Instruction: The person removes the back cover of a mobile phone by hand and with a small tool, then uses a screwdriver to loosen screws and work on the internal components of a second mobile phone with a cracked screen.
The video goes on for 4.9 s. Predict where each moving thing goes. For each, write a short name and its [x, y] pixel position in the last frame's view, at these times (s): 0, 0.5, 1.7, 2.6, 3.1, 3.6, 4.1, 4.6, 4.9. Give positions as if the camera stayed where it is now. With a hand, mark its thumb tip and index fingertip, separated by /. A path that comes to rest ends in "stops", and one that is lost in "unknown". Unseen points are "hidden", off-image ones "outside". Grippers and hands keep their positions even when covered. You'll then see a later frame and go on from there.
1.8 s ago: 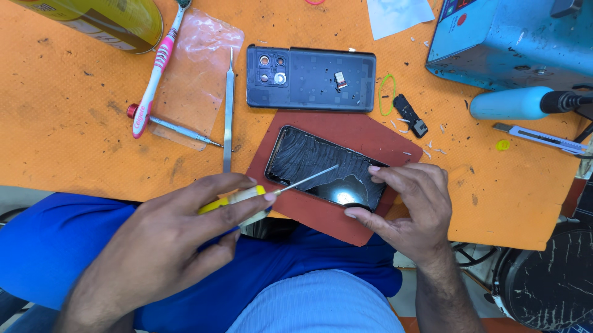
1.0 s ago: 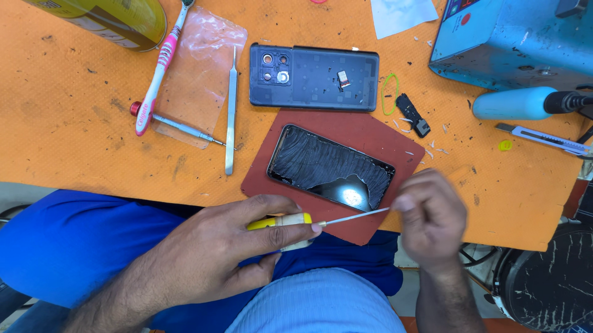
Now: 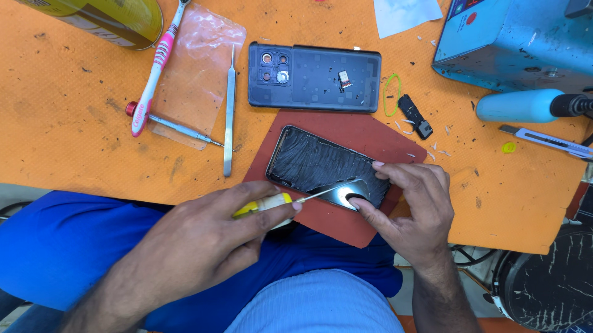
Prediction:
yellow electric screwdriver-like tool with metal rod: [269, 207] [249, 222] [269, 229] [259, 212] [222, 224] [287, 238] [295, 239] [283, 229] [286, 232]
left hand: [256, 245]/[290, 210] [234, 260]/[270, 223] [256, 263]/[292, 229] [245, 252]/[282, 208] [207, 268]/[237, 222] [269, 273]/[309, 244] [274, 279]/[313, 245] [267, 262]/[306, 224] [268, 261]/[309, 224]
right hand: [354, 202]/[378, 169] [376, 198]/[397, 177] [515, 167]/[481, 185] [352, 190]/[367, 164] [353, 190]/[369, 169] [368, 215]/[378, 219] [423, 189]/[418, 203] [364, 219]/[389, 187] [356, 224]/[376, 192]

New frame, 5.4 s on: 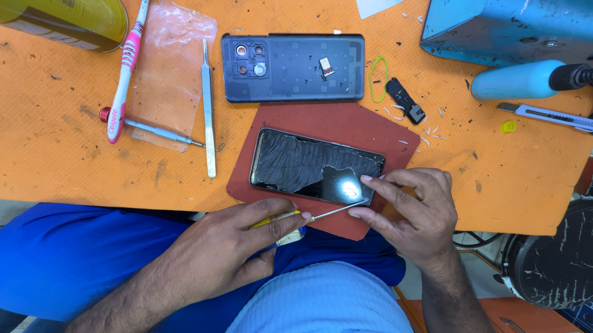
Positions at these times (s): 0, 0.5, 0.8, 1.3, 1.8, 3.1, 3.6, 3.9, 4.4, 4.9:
yellow electric screwdriver-like tool with metal rod: [282, 228] [256, 230] [235, 239] [270, 245] [262, 245] [287, 228] [278, 225] [232, 239] [267, 236] [285, 238]
left hand: [269, 254]/[305, 217] [240, 266]/[275, 216] [214, 274]/[255, 224] [264, 286]/[292, 238] [253, 278]/[286, 231] [271, 256]/[307, 217] [262, 258]/[292, 212] [213, 279]/[253, 226] [248, 269]/[281, 218] [274, 267]/[303, 222]
right hand: [351, 214]/[368, 181] [351, 212]/[369, 183] [356, 212]/[377, 181] [355, 220]/[368, 223] [519, 170]/[492, 180] [349, 215]/[374, 171] [348, 212]/[376, 165] [346, 210]/[374, 165] [386, 206]/[396, 170] [458, 179]/[444, 182]

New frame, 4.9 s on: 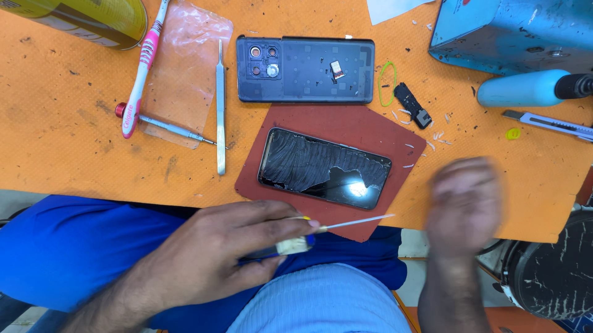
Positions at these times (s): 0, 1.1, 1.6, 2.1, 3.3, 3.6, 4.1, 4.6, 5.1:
yellow electric screwdriver-like tool with metal rod: [290, 238] [297, 217] [240, 219] [286, 233] [283, 240] [273, 226] [269, 212] [278, 215] [289, 215]
left hand: [279, 266]/[309, 222] [282, 245]/[317, 202] [227, 251]/[258, 201] [280, 269]/[303, 219] [274, 269]/[296, 224] [265, 256]/[280, 209] [271, 249]/[275, 195] [266, 246]/[283, 201] [273, 245]/[300, 207]
right hand: [464, 184]/[450, 187] [355, 208]/[382, 159] [356, 210]/[380, 165] [364, 223]/[370, 198] [587, 154]/[534, 180] [454, 145]/[461, 153] [386, 158]/[393, 148] [409, 149]/[411, 144] [354, 200]/[372, 164]

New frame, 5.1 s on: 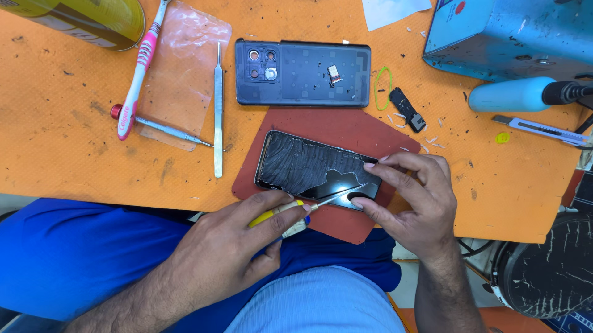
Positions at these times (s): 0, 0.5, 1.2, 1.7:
yellow electric screwdriver-like tool with metal rod: [289, 219] [264, 220] [272, 235] [276, 243]
left hand: [273, 249]/[301, 211] [247, 252]/[274, 208] [261, 274]/[282, 220] [280, 282]/[301, 222]
right hand: [352, 204]/[371, 169] [351, 205]/[369, 170] [397, 195]/[390, 178] [355, 213]/[362, 214]

